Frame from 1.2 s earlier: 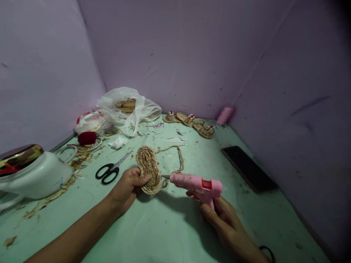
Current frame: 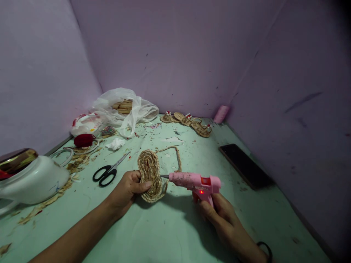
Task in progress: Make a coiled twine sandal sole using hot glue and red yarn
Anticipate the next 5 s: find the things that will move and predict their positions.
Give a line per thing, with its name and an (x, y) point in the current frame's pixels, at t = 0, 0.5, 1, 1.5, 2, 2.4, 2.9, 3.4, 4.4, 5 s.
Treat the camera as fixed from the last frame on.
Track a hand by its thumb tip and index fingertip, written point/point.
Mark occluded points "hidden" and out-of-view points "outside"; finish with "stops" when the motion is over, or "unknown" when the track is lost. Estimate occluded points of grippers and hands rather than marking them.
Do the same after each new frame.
pink hot glue gun: (199, 183) (200, 183) (203, 182) (203, 181) (205, 147) (203, 151) stops
coiled twine sandal sole: (150, 175) (151, 179) (152, 180) (153, 182) (144, 182) (148, 185) stops
left hand: (155, 186)/(158, 182) (157, 189)/(160, 186) (157, 190)/(161, 185) (158, 193)/(160, 189) (146, 187)/(142, 187) (144, 185)/(142, 183) (141, 186)/(146, 183) (144, 196)/(147, 191) (143, 198)/(145, 195) (142, 197)/(146, 195)
right hand: (201, 199)/(195, 201) (202, 200)/(196, 200) (203, 199)/(197, 199) (204, 199)/(198, 200) (202, 150)/(202, 155) (175, 181)/(169, 177) (168, 199)/(160, 199) (161, 204)/(161, 208) (161, 193)/(162, 192) (161, 186)/(161, 186)

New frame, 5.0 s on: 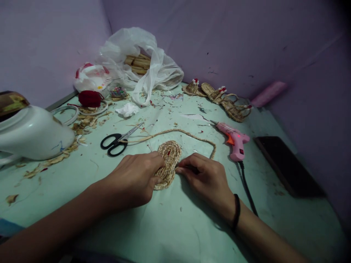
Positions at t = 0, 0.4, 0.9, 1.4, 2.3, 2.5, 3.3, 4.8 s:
left hand: (156, 177)/(160, 175) (156, 178)/(161, 174) (156, 178)/(161, 174) (157, 176)/(162, 173) (159, 180)/(163, 183) (158, 171)/(163, 173) (161, 183)/(168, 162) (159, 178)/(162, 174)
right hand: (179, 168)/(178, 168) (182, 163)/(185, 163) (184, 158)/(182, 160) (190, 166)/(182, 166) (176, 176)/(172, 175) (175, 176)/(171, 175) (173, 179)/(172, 176) (170, 181)/(167, 178)

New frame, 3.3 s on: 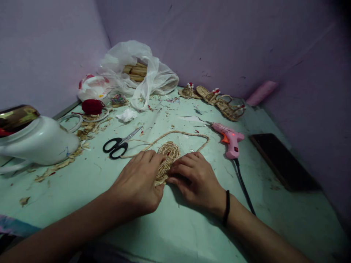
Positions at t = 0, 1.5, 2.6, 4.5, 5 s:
left hand: (160, 181)/(166, 162) (158, 177)/(161, 174) stops
right hand: (171, 177)/(169, 175) (168, 180)/(165, 177) (220, 155)/(216, 153) unknown

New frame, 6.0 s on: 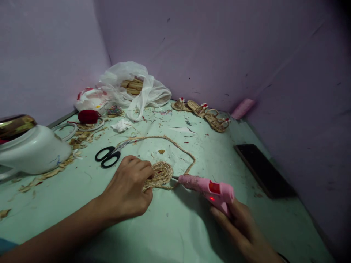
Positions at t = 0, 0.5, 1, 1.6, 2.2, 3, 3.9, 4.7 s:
pink hot glue gun: (210, 190) (209, 186) (224, 143) (216, 145) stops
right hand: (212, 210)/(209, 207) (211, 205)/(209, 204) (220, 150)/(220, 155) (175, 192)/(174, 187) (172, 186)/(178, 188) (176, 173)/(176, 174) (178, 170)/(176, 170) (171, 190)/(170, 186)

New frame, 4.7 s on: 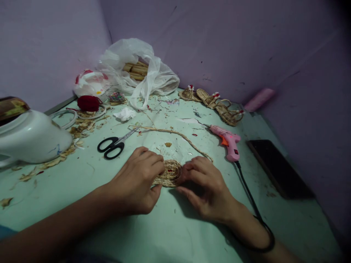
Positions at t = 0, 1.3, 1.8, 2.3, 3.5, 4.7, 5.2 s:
coiled twine sandal sole: (167, 174) (158, 170) (162, 167) (156, 170) (186, 148) (186, 192) (187, 196)
left hand: (158, 184)/(162, 179) (153, 181)/(159, 170) (151, 181)/(158, 177) (154, 182)/(158, 170) (159, 153)/(162, 148) (192, 216)/(180, 207) (189, 216)/(180, 209)
right hand: (179, 187)/(179, 182) (162, 186)/(156, 186) (161, 186)/(154, 184) (160, 189)/(158, 183) (192, 166)/(192, 155) (209, 151)/(194, 166) (197, 160)/(193, 172)

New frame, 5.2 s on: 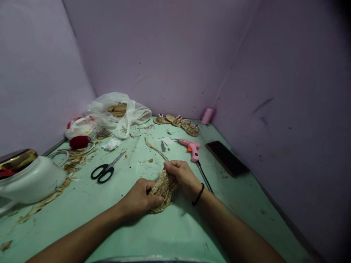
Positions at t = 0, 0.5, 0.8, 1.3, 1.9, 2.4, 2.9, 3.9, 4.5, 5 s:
coiled twine sandal sole: (163, 189) (158, 175) (150, 181) (149, 179) (149, 179) (149, 179) (149, 179) (149, 179) (151, 176) (144, 173)
left hand: (165, 201)/(161, 202) (160, 180)/(157, 188) (141, 172)/(133, 192) (124, 167)/(125, 174) (150, 183)/(154, 184) (147, 182)/(148, 192) (142, 178)/(144, 187) (127, 161)/(122, 174) (142, 177)/(144, 177) (126, 167)/(127, 167)
right hand: (163, 163)/(166, 172) (177, 150)/(166, 162) (157, 175)/(155, 170) (170, 167)/(167, 169) (165, 170)/(152, 172) (165, 172)/(150, 175) (163, 171)/(148, 175) (179, 152)/(179, 153) (153, 195)/(157, 184) (160, 183)/(157, 169)

